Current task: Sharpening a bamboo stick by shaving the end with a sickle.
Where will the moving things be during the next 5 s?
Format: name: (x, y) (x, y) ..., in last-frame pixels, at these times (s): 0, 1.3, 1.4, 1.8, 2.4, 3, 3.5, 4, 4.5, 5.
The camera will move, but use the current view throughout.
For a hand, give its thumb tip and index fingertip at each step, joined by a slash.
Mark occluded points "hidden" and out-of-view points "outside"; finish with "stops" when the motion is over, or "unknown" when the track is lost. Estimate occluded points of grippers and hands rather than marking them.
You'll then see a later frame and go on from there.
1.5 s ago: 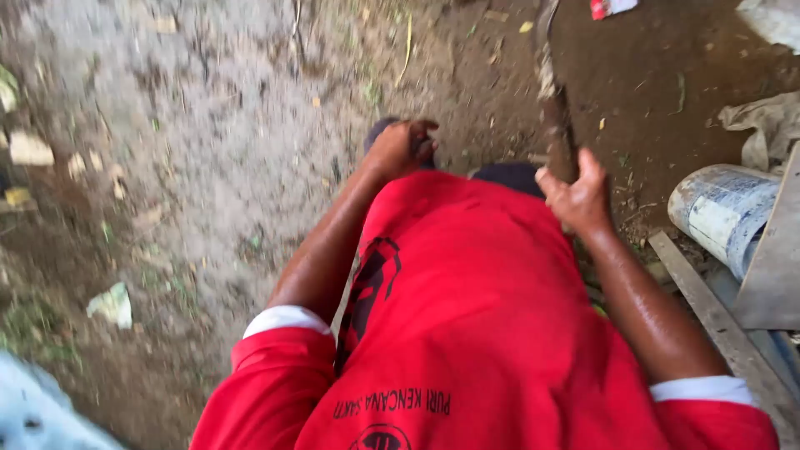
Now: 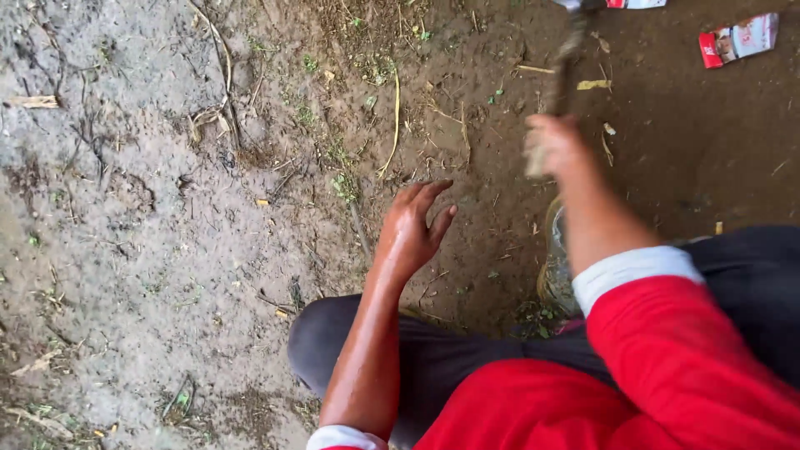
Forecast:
sickle with wooden handle: (565, 63) (709, 102) (638, 54) (489, 48) (469, 36) (446, 43) (448, 47) (452, 58) (420, 30) (401, 48)
green grass tuft: hidden outside outside outside outside (425, 26) (423, 25) (406, 23) outside outside
left hand: (455, 209)/(451, 181) (439, 196)/(436, 171) (443, 190)/(439, 167) (431, 188)/(427, 169) (441, 187)/(436, 171) (447, 182)/(437, 171) (449, 179)/(440, 168) (448, 185)/(437, 175) (450, 207)/(448, 196) (465, 227)/(464, 197)
right hand: (542, 115)/(537, 117) (598, 105)/(601, 104) (551, 113)/(557, 113) (471, 106)/(474, 115) (462, 90)/(469, 100) (466, 95)/(474, 101) (463, 102)/(474, 104) (468, 113)/(474, 111) (434, 83)/(442, 86) (447, 78)/(459, 71)

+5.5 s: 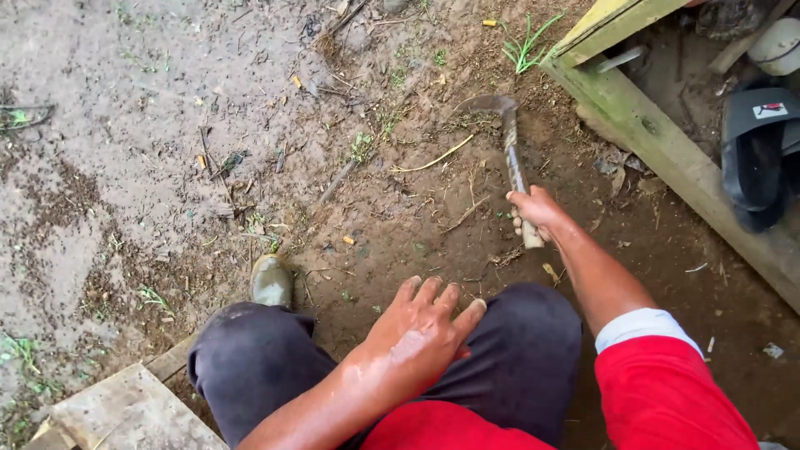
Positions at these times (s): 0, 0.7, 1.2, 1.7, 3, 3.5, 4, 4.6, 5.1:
sickle with wooden handle: (511, 148) (472, 87) (450, 107) (420, 132) (416, 126) (403, 154) (402, 187) (477, 165) (490, 239)
left hand: (466, 352)/(480, 302) (413, 271)/(417, 262) (406, 276)/(412, 276) (403, 282)/(407, 282) (410, 290)/(416, 287) (414, 291)/(419, 289) (412, 291)/(416, 291) (407, 290)/(410, 292) (398, 272)/(401, 272)
right hand: (512, 198)/(514, 202) (465, 123)/(464, 142) (448, 140)/(453, 153) (435, 162)/(445, 178) (432, 153)/(447, 165) (415, 189)/(428, 203) (431, 207)/(449, 217) (486, 205)/(498, 220) (509, 268)/(517, 282)

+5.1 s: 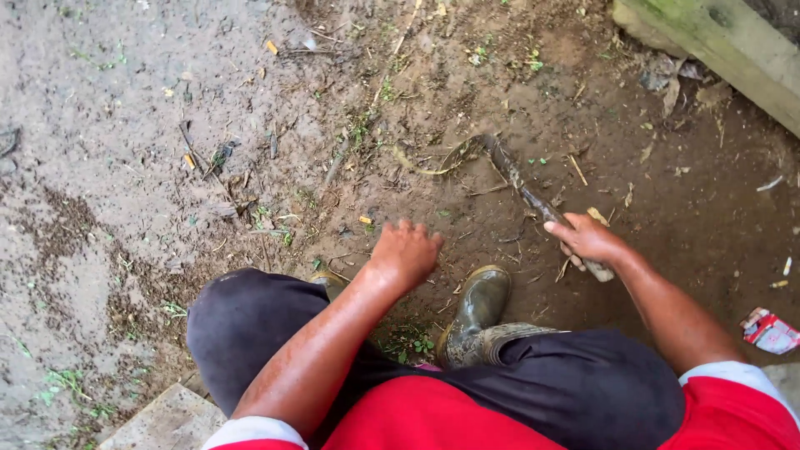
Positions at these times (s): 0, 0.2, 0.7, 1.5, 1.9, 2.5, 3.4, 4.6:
sickle with wooden handle: (522, 190) (545, 187) (545, 220) (518, 205) (527, 212) (529, 222) (610, 240) (499, 210)
left hand: (427, 248)/(429, 246) (437, 238)/(436, 229) (448, 223)/(451, 218) (482, 228)/(482, 214) (489, 234)/(485, 219) (587, 289)/(585, 255) (582, 299)/(570, 282) (503, 268)/(497, 265)
right hand: (549, 220)/(560, 234) (552, 238)/(558, 249) (555, 262)/(560, 276) (537, 252)/(545, 248) (556, 258)/(558, 251) (563, 270)/(559, 249) (631, 310)/(640, 287) (547, 243)/(553, 230)

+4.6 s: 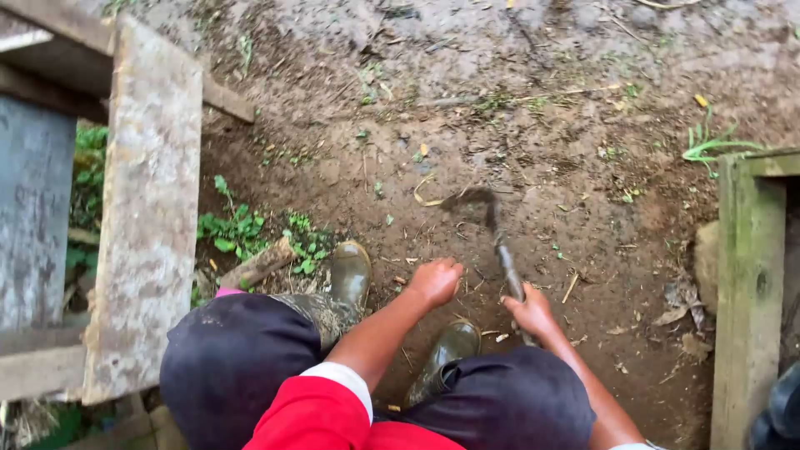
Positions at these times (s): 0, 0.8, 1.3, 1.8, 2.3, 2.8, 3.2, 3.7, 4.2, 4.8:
sickle with wooden handle: (500, 247) (490, 239) (460, 236) (465, 246) (510, 242) (498, 243) (500, 252) (501, 265) (488, 249) (475, 244)
short thick bamboo stick: (259, 265) (259, 265) (245, 265) (258, 259) (415, 206) (424, 212) (428, 240) (424, 244) (412, 244) (421, 246)
left hand: (457, 279)/(455, 275) (426, 281)/(426, 284) (290, 256)/(294, 246) (298, 241)/(302, 239) (415, 215)/(406, 196) (396, 214)/(387, 204) (421, 259)/(419, 236) (426, 242)/(433, 229) (412, 265)/(410, 227) (410, 269)/(398, 243)
right hand: (500, 300)/(511, 300) (490, 298)/(501, 296) (467, 292)/(481, 287) (469, 294)/(482, 287) (491, 292)/(504, 291) (487, 292)/(497, 290) (489, 306)/(499, 304) (490, 309)/(499, 312) (481, 291)/(491, 291) (468, 289)/(477, 290)

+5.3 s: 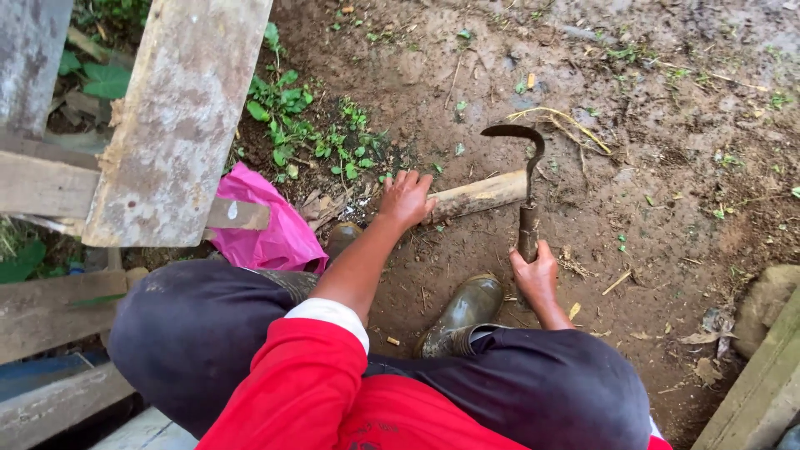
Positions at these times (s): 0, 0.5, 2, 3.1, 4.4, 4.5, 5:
sickle with wooden handle: (529, 205) (572, 230) (594, 228) (580, 216) (592, 219) (585, 218) (580, 218)
short thick bamboo stick: (472, 198) (471, 196) (590, 140) (620, 151) stops
thin yellow stalk: (562, 115) (562, 115) (596, 143) (613, 133) stops
left hand: (434, 202)/(430, 182) (493, 213)/(504, 186) (598, 155)/(610, 138) (604, 139)/(628, 142) (623, 150)/(632, 151) (621, 148)/(632, 150) (616, 148)/(626, 150)
right hand: (511, 252)/(524, 252) (545, 271)/(558, 273) (556, 256)/(573, 258) (540, 248)/(557, 248) stops

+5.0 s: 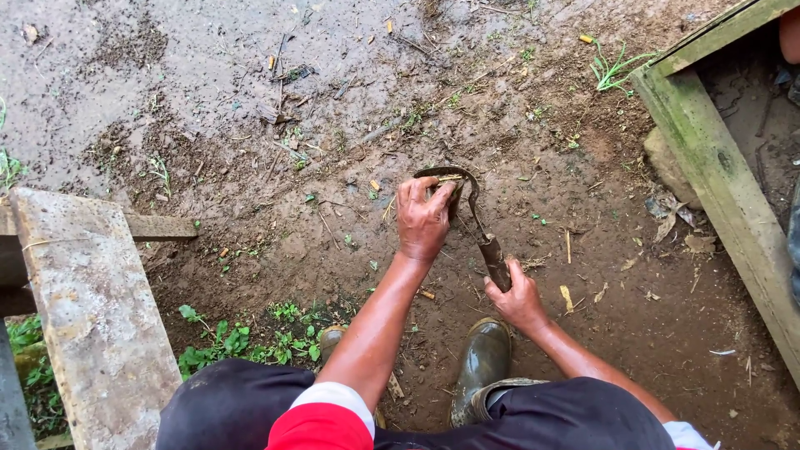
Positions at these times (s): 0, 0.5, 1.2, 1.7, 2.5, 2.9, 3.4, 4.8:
thin yellow stalk: (442, 179) (442, 180) (422, 185) (422, 185) (422, 185) (422, 185) (408, 188) (443, 177)
left hand: (444, 193)/(450, 190) (445, 194)/(451, 190) (456, 230)/(415, 207) (470, 199)/(442, 193) (462, 216)/(434, 198) (436, 219)/(424, 200) (455, 198)/(448, 193) (446, 188)/(453, 191)

